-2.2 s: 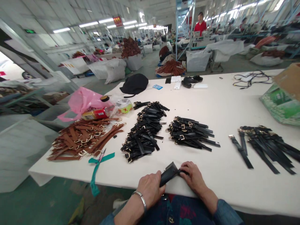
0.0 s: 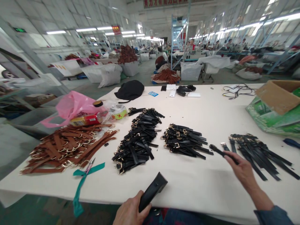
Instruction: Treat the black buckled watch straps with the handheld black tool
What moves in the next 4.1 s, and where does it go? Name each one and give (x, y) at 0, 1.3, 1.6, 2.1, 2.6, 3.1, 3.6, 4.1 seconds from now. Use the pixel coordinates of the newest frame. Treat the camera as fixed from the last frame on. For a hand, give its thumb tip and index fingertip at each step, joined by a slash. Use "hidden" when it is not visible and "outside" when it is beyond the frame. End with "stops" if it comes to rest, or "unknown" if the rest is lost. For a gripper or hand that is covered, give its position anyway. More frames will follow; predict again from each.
black handheld trimmer tool: (153, 191) (152, 192) (150, 189) (161, 190) (162, 190) (170, 184) (171, 184) (163, 191)
black buckled watch strap: hidden (175, 178) (181, 186) (182, 188) (185, 188) (188, 188) (188, 189) (183, 187)
left hand: (147, 205)/(143, 195) (148, 207)/(145, 199) (146, 204)/(142, 197) (157, 202)/(154, 197) (157, 203)/(153, 197) (165, 195)/(161, 191) (166, 197)/(162, 191) (158, 205)/(154, 198)
right hand: (227, 158)/(226, 153) (180, 180)/(170, 173) (175, 189)/(168, 179) (178, 189)/(175, 181) (186, 192)/(183, 183) (187, 191)/(184, 183) (187, 190)/(184, 184) (185, 189)/(181, 189)

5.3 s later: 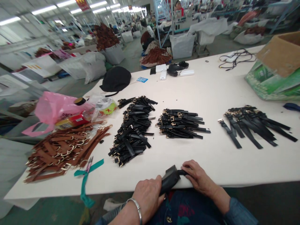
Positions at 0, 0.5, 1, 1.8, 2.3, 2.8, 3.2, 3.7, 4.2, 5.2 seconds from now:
black handheld trimmer tool: (169, 179) (169, 176) (171, 176) (161, 178) (152, 180) (163, 176) (152, 175) (150, 182) (147, 183) (153, 175)
black buckled watch strap: (183, 173) (183, 172) (184, 171) (181, 172) (177, 173) (180, 171) (178, 172) stops
left hand: (164, 194)/(161, 184) (164, 189)/(160, 183) (167, 187)/(163, 181) (156, 189)/(153, 185) (147, 192)/(144, 188) (157, 187)/(154, 181) (146, 187)/(144, 183) (144, 193)/(142, 188) (141, 196)/(138, 193) (146, 186)/(144, 180)
right hand: (188, 176)/(180, 169) (187, 176)/(180, 169) (187, 174)/(180, 168) (184, 175)/(179, 168) (177, 175)/(173, 171) (178, 173)/(175, 171) (177, 174)/(174, 171) (178, 175)/(173, 169) (178, 176)/(167, 171) (178, 173)/(173, 168)

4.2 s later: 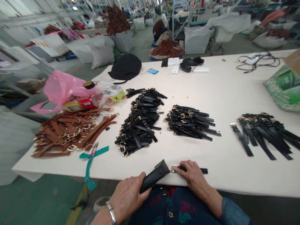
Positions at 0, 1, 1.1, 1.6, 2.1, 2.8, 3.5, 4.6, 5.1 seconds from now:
black handheld trimmer tool: (155, 176) (161, 170) (158, 167) (163, 172) (165, 164) (163, 162) (162, 170) hidden hidden
left hand: (149, 188)/(145, 185) (154, 179)/(152, 173) (152, 177)/(149, 172) (157, 182)/(155, 175) (160, 174)/(156, 170) (158, 172)/(154, 168) (155, 180)/(154, 171) unknown
right hand: (184, 174)/(174, 168) (185, 171)/(180, 166) (185, 171)/(180, 165) (185, 170)/(180, 166) (187, 172)/(181, 166) (189, 174)/(187, 166) (184, 171)/(182, 167) (228, 133)/(227, 127) (189, 141)/(187, 144)

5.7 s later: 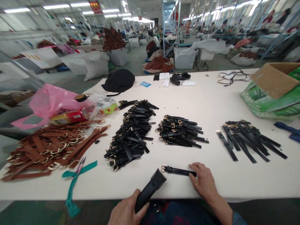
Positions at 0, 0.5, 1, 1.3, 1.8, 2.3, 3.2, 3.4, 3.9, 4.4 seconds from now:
black handheld trimmer tool: (150, 189) (155, 179) (155, 179) (155, 179) (155, 179) (157, 180) (159, 180) (158, 178) (157, 177) (158, 174)
left hand: (144, 203)/(140, 193) (150, 192)/(147, 187) (150, 191)/(146, 187) (150, 192)/(146, 189) (149, 193)/(145, 189) (150, 193)/(147, 188) (151, 190)/(149, 185) (151, 188)/(148, 184) (150, 187)/(147, 182) (149, 184)/(147, 180)
right hand: (191, 175)/(188, 168) (171, 173)/(170, 167) (171, 172)/(170, 170) (173, 173)/(169, 169) (175, 176)/(171, 169) (171, 172)/(172, 174) (171, 168)/(172, 170) (172, 169)/(170, 168) stops

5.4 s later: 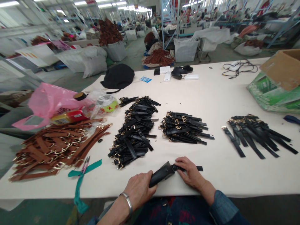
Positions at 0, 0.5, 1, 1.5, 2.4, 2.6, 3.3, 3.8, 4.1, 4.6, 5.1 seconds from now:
black handheld trimmer tool: (161, 174) (158, 179) (173, 177) (176, 176) (163, 174) (170, 179) (163, 173) (162, 168) (161, 170) (161, 170) (158, 171)
left hand: (154, 184)/(152, 180) (151, 192)/(149, 186) (166, 193)/(164, 183) (168, 189)/(166, 181) (156, 187)/(153, 182) (165, 192)/(162, 184) (156, 185)/(153, 181) (158, 180)/(154, 177) (157, 183)/(154, 179) (157, 183)/(154, 178) (154, 184)/(151, 180)
right hand: (179, 170)/(174, 165) (183, 172)/(179, 166) (186, 171)/(181, 161) (188, 171)/(181, 163) (188, 171)/(181, 163) (188, 171)/(181, 163) (186, 171)/(181, 163) (186, 172)/(181, 164) (184, 172)/(181, 167) (180, 172)/(179, 168) (180, 174)/(178, 168)

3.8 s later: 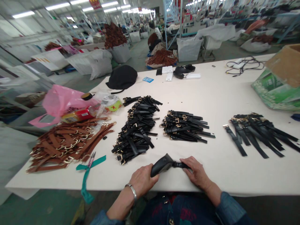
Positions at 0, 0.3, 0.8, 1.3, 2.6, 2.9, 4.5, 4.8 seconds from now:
black handheld trimmer tool: (162, 165) (161, 167) (161, 167) (157, 167) (161, 174) (160, 176) hidden (155, 183)
black buckled watch strap: (183, 165) (182, 166) (182, 167) (181, 168) (186, 172) (185, 171) hidden hidden
left hand: (157, 176)/(154, 173) (157, 178)/(154, 175) (156, 178)/(154, 174) (153, 179)/(151, 176) (157, 187)/(154, 183) (156, 189)/(153, 183) unknown
right hand: (185, 169)/(180, 161) (183, 169)/(181, 165) (179, 169)/(178, 165) (179, 171)/(177, 165) (187, 176)/(183, 168) (185, 175)/(181, 169) unknown

